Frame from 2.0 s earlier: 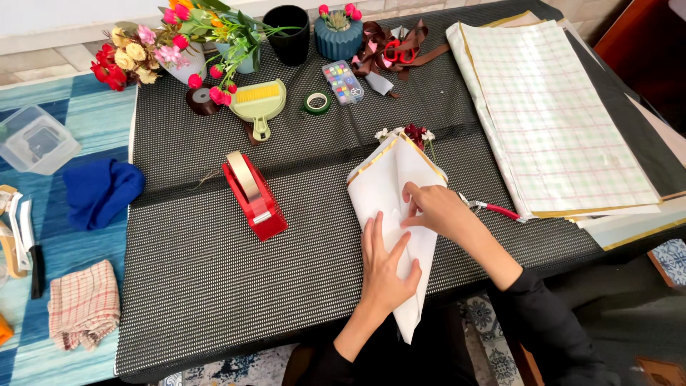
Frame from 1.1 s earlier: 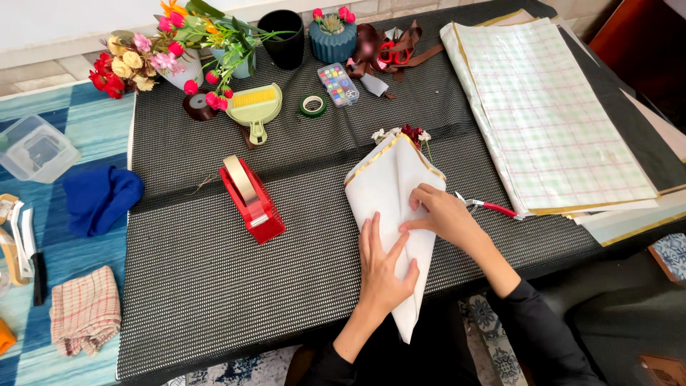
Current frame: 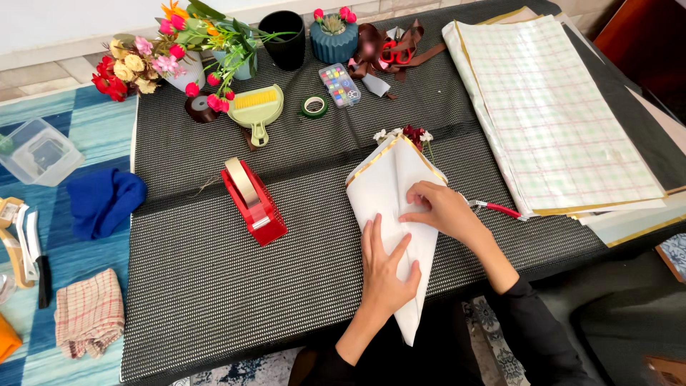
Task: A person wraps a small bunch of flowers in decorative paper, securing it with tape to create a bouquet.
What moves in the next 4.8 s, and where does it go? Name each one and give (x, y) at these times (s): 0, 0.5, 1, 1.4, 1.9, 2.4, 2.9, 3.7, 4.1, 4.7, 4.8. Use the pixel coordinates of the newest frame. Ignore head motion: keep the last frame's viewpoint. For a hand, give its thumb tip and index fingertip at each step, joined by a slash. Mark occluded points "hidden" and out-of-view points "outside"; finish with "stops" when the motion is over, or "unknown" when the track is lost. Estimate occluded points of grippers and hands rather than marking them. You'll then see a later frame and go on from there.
bouquet in white gold-edged paper cone: (398, 210) (397, 211) (398, 211) (397, 210) (399, 210) (397, 212) (390, 208) (386, 199) (379, 212) (391, 246) (398, 250)
left hand: (416, 264)/(409, 238) (415, 264)/(409, 238) (414, 264)/(409, 239) (414, 263)/(408, 237) (425, 256)/(402, 228) (426, 255)/(404, 218) (413, 252)/(395, 219) (394, 265)/(377, 223) (362, 276)/(359, 230) (382, 290)/(370, 256) (387, 294)/(373, 260)
right hand: (401, 221)/(412, 203) (398, 222)/(407, 206) (394, 223)/(403, 209) (396, 209)/(410, 202) (422, 295)/(428, 316) (403, 308)/(402, 285) (438, 223)/(419, 212) (400, 221)/(398, 201) (391, 239)/(433, 203) (406, 275)/(439, 233) (413, 281)/(450, 235)

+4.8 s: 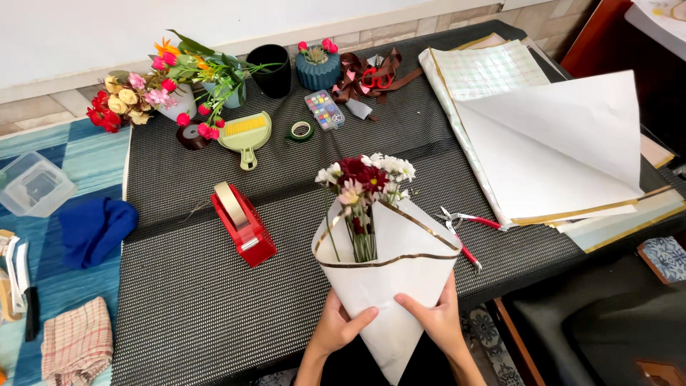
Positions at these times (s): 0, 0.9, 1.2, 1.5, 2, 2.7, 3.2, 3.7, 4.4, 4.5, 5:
bouquet in white gold-edged paper cone: (384, 266) (376, 266) (376, 266) (377, 268) (376, 267) (396, 262) (403, 258) (402, 176) (415, 133) (421, 127) (404, 121)
left hand: (375, 310)/(361, 277) (375, 296)/(358, 278) (372, 296)/(356, 277) (373, 298)/(357, 279) (373, 297)/(358, 279) (395, 295)/(376, 272) (396, 288)/(381, 265) (393, 199)/(379, 176) (411, 151)/(395, 138) (415, 149)/(396, 136) (417, 142)/(388, 133)
right hand: (399, 296)/(433, 249) (462, 286)/(456, 264) (582, 220)/(589, 217) (584, 192)/(628, 190) (591, 200)/(638, 198) (468, 287)/(452, 253) (436, 306)/(429, 274) (480, 196)/(496, 177) (457, 180)/(453, 160) (440, 193)/(443, 160) (467, 177)/(493, 140)

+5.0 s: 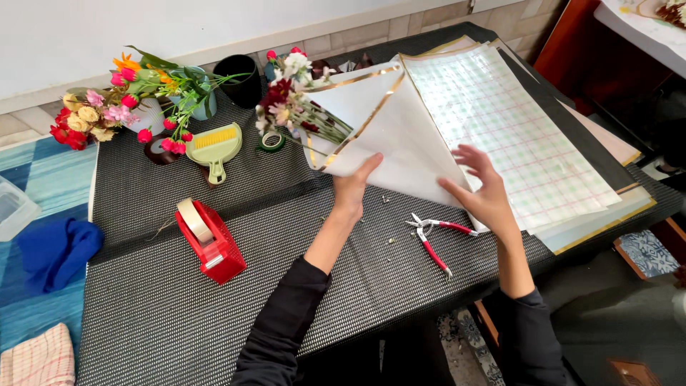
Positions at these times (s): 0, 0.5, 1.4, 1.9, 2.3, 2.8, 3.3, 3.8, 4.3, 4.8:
bouquet in white gold-edged paper cone: (370, 131) (342, 123) (370, 107) (376, 103) stops
left hand: (386, 151)/(358, 142) (363, 113)/(360, 139) (387, 92)/(395, 118) (395, 92)/(401, 115) (416, 97)/(415, 113) (440, 229)/(435, 215) (409, 309)/(411, 304) (408, 310)/(412, 306) (402, 300)/(404, 292) (326, 219)/(322, 208)
right hand: (436, 184)/(461, 146) (467, 201)/(478, 188) (460, 200)/(467, 184) (458, 203)/(466, 187) (460, 203)/(467, 187) (445, 212)/(453, 206) (433, 249)/(437, 249) (434, 242)/(443, 234) (413, 229)/(408, 225) (391, 240)/(387, 234)

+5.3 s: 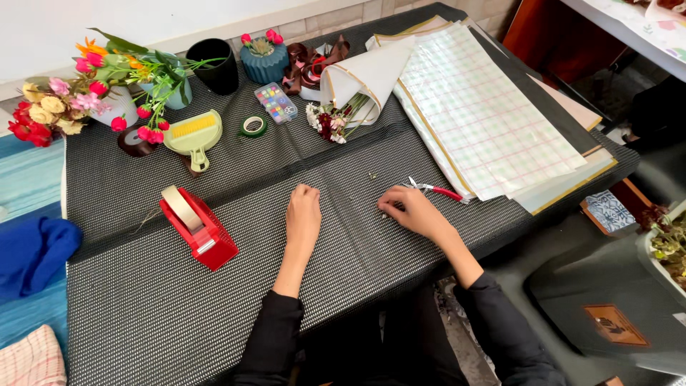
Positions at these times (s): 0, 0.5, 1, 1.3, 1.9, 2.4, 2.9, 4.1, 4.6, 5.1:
left hand: (316, 195)/(319, 195) (366, 204)/(370, 203) (349, 201)/(351, 200) (346, 202)/(351, 198) (370, 208)/(368, 208) (381, 194)/(380, 179) (394, 203)/(400, 196) (509, 363)/(514, 363) unknown
right hand: (381, 207)/(378, 206) (367, 181)/(367, 176) (374, 179)/(374, 177) (379, 189)/(380, 186) (391, 216)/(389, 216) (379, 233)/(389, 228) (384, 233)/(395, 221) outside outside outside

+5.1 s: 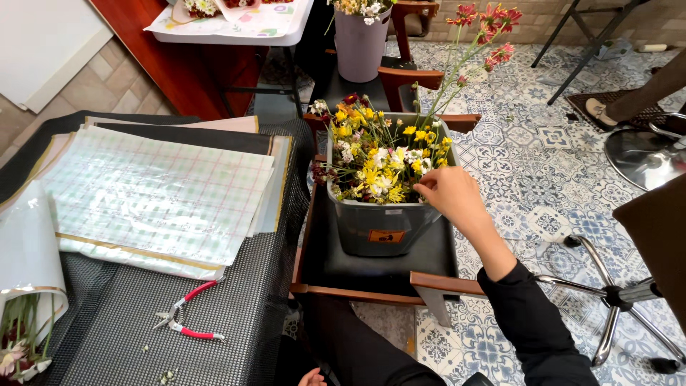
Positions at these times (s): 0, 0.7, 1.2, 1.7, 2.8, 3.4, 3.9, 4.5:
yellow flower stem: (424, 139) (425, 137) (444, 118) (428, 118) (418, 117) (416, 117) (415, 116) (406, 107)
white flower sprig: (405, 158) (405, 158) (422, 132) (413, 136) (407, 142) (406, 133) (417, 124) (419, 144)
left hand: (316, 366)/(322, 364) (318, 367)/(321, 362) (318, 369)/(321, 364) (375, 307)/(380, 298) (421, 171)/(413, 170) (418, 177)/(412, 167) (420, 177)/(418, 164) (420, 169)/(408, 154)
right hand: (415, 185)/(422, 191) (420, 168)/(422, 186) (440, 148)/(436, 156) (433, 152)/(428, 155) (422, 171)/(424, 163) (415, 184)/(427, 166) (420, 179)/(438, 165) (430, 171)/(446, 158)

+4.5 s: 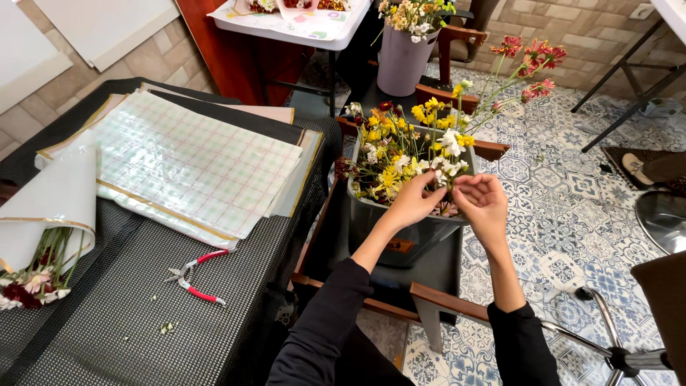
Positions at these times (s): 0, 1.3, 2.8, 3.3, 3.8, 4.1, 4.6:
yellow flower stem: (442, 127) (461, 112) (425, 109) (418, 111) (421, 111) (429, 112) (443, 118)
white flower sprig: (447, 164) (443, 173) (421, 173) (417, 172) (417, 173) (424, 174) (422, 169)
left hand: (444, 187)/(435, 171) (444, 193)/(427, 173) (424, 193)/(421, 185) (424, 191)/(415, 190) (429, 191)/(417, 194) (436, 192)/(423, 199) (434, 186)/(417, 172)
right hand: (454, 191)/(472, 182) (463, 179)/(469, 175) (461, 175)/(459, 165) (435, 201)/(440, 200) (441, 177)/(434, 174) (432, 195)/(439, 194) (436, 199)/(437, 184)

